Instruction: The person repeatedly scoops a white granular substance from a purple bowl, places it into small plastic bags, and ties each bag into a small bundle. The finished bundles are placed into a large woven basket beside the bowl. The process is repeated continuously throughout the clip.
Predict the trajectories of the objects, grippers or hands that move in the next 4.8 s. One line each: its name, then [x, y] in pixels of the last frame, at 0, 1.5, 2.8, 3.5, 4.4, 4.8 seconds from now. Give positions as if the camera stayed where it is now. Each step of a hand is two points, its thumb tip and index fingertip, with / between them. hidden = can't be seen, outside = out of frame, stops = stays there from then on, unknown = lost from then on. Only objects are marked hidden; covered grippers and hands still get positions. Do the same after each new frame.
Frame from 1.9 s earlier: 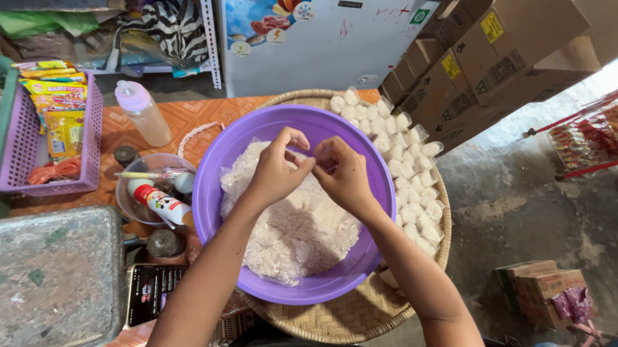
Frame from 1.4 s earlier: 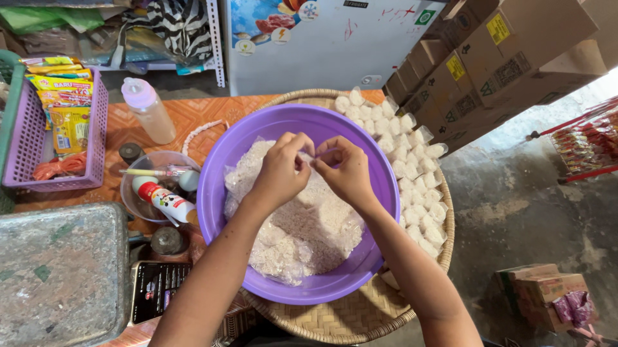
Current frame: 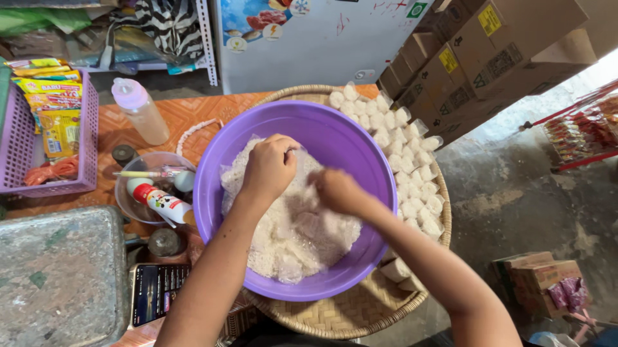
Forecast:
left hand: [290, 151]/[296, 146] [300, 164]/[303, 154] [292, 155]/[297, 146] stops
right hand: [320, 191]/[306, 191] [332, 110]/[325, 115] [319, 204]/[323, 195] [332, 151]/[323, 152] [334, 155]/[330, 157] [331, 224]/[329, 221]

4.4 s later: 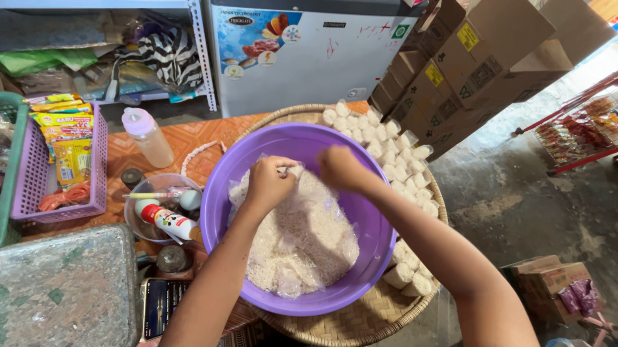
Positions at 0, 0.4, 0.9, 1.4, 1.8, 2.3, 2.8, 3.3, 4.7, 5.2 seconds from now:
small clear plastic rice bag: [293, 174] [294, 173] [294, 176] [294, 174] [300, 169] [305, 171] [314, 176] [413, 218] [393, 288] [393, 288]
small clear plastic rice bag: hidden hidden hidden hidden hidden hidden hidden hidden [332, 210] [317, 197]
left hand: [291, 172]/[296, 162] [289, 170]/[295, 162] [292, 175]/[297, 164] [294, 170]/[297, 161] [310, 179]/[306, 157] [319, 188]/[313, 167] [322, 194]/[317, 178] [318, 188]/[320, 175] [309, 179]/[310, 174] [308, 200]/[307, 183]
right hand: [326, 167]/[322, 170] [328, 233]/[326, 231] [313, 156]/[309, 154] [307, 175]/[300, 164] [308, 172]/[306, 171] [316, 182]/[315, 170] [327, 175]/[330, 171] [423, 225]/[431, 228] [336, 218]/[335, 217] [324, 176]/[323, 181]

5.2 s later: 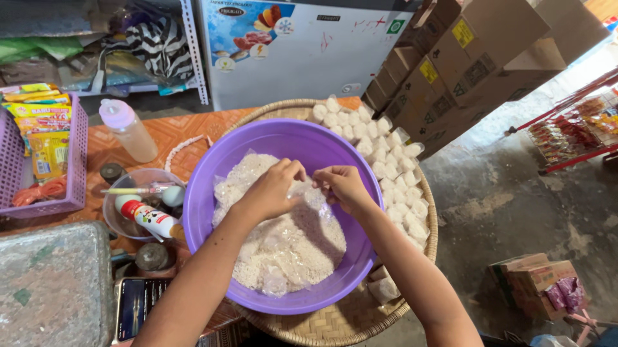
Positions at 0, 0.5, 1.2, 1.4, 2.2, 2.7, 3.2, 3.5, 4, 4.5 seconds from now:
small clear plastic rice bag: [309, 196] [294, 198] [297, 183] [292, 168] [279, 157] [283, 163] [289, 175] stops
left hand: [300, 198]/[299, 181] [284, 192]/[287, 184] [287, 175]/[297, 169] [286, 165]/[290, 159] [273, 154]/[282, 142] [277, 158]/[287, 150] [285, 172]/[294, 164] [290, 175]/[291, 169] [290, 175]/[293, 164] [289, 172]/[293, 163]
right hand: [317, 174]/[316, 179] [302, 201]/[307, 191] [311, 187]/[312, 188] [300, 195]/[299, 196] [291, 195]/[290, 174] [289, 196]/[287, 200] [325, 122]/[312, 123] [320, 123]/[311, 127] [315, 135]/[307, 138] [302, 177]/[293, 170]

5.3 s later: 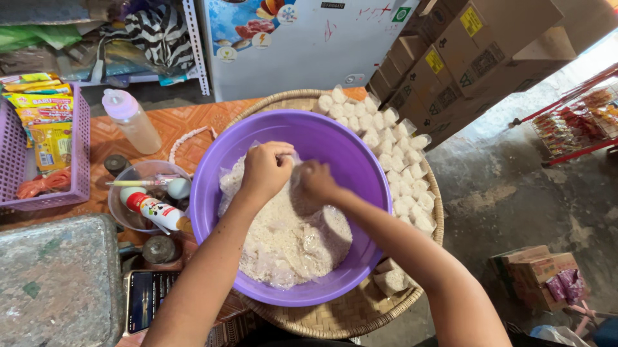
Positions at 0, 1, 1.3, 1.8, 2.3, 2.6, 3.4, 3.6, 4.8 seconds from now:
small clear plastic rice bag: [288, 161] [300, 173] [298, 170] [298, 172] [296, 170] [297, 170] [313, 173] [316, 171] [393, 271]
left hand: [286, 156]/[292, 149] [294, 171]/[300, 165] [297, 174]/[299, 169] [298, 174]/[299, 168] [299, 170]/[299, 168] [298, 169]/[301, 162] [323, 196]/[319, 180] [323, 195]/[319, 178] [311, 175]/[311, 177]
right hand: [298, 183]/[297, 178] [331, 121]/[321, 122] [324, 121]/[316, 126] [321, 130]/[313, 132] [310, 154]/[299, 152] [305, 180]/[300, 169] [334, 178]/[328, 168] [333, 169]/[335, 168] [397, 275]/[403, 277]

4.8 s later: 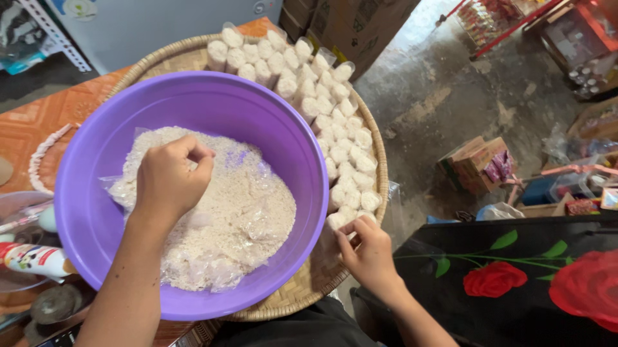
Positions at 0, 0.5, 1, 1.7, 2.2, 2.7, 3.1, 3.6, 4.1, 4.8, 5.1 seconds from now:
small clear plastic rice bag: [337, 225] [339, 223] [333, 241] stops
small clear plastic rice bag: hidden [257, 217] [249, 190] [198, 143] [204, 152] [203, 161] [171, 159] [176, 160] [195, 158] [191, 155] [190, 160]
left hand: [205, 159]/[207, 160] [263, 215]/[256, 206] [249, 194]/[244, 190] [174, 148]/[188, 146] [211, 156]/[181, 134] [189, 161]/[200, 156] [172, 154]/[175, 147] [167, 158]/[175, 147] [189, 162]/[189, 151] [188, 162]/[188, 151] [181, 162]/[188, 152]
right hand: [338, 234]/[344, 235] [342, 229]/[344, 222] [291, 195]/[288, 187] [221, 128]/[210, 124] [210, 144]/[210, 128] [211, 147]/[213, 140] [210, 202]/[203, 200] [218, 153]/[215, 167] [205, 84]/[190, 95] [194, 120]/[179, 131] [228, 146]/[227, 151]

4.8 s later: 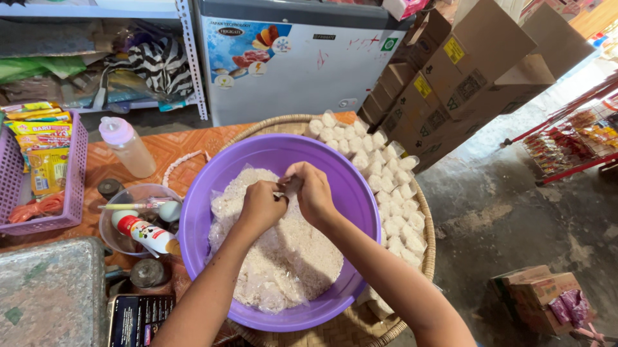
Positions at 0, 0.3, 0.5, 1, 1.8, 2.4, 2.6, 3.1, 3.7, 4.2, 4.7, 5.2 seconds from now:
small clear plastic rice bag: [288, 194] [286, 197] [282, 196] [282, 195] [284, 197] [279, 191] [279, 191] [281, 193] [286, 194] [295, 196] [308, 201] [350, 211]
left hand: [284, 198]/[286, 190] [280, 196]/[286, 191] [280, 194]/[287, 189] [286, 199]/[290, 186] [288, 202]/[290, 192] [283, 194]/[284, 182] [282, 194]/[285, 182] [285, 195]/[287, 184] [287, 194]/[288, 186] [310, 214]/[305, 177] [315, 225]/[311, 211] [307, 217]/[309, 203]
right hand: [301, 169]/[290, 174] [314, 195]/[311, 198] [327, 268]/[333, 266] [311, 251]/[311, 245] [300, 180]/[292, 184] [281, 233]/[283, 218] [285, 238]/[287, 227] [309, 166]/[298, 174] [300, 191]/[288, 186] [313, 194]/[309, 188] [321, 199]/[322, 196] [363, 218]/[369, 217]

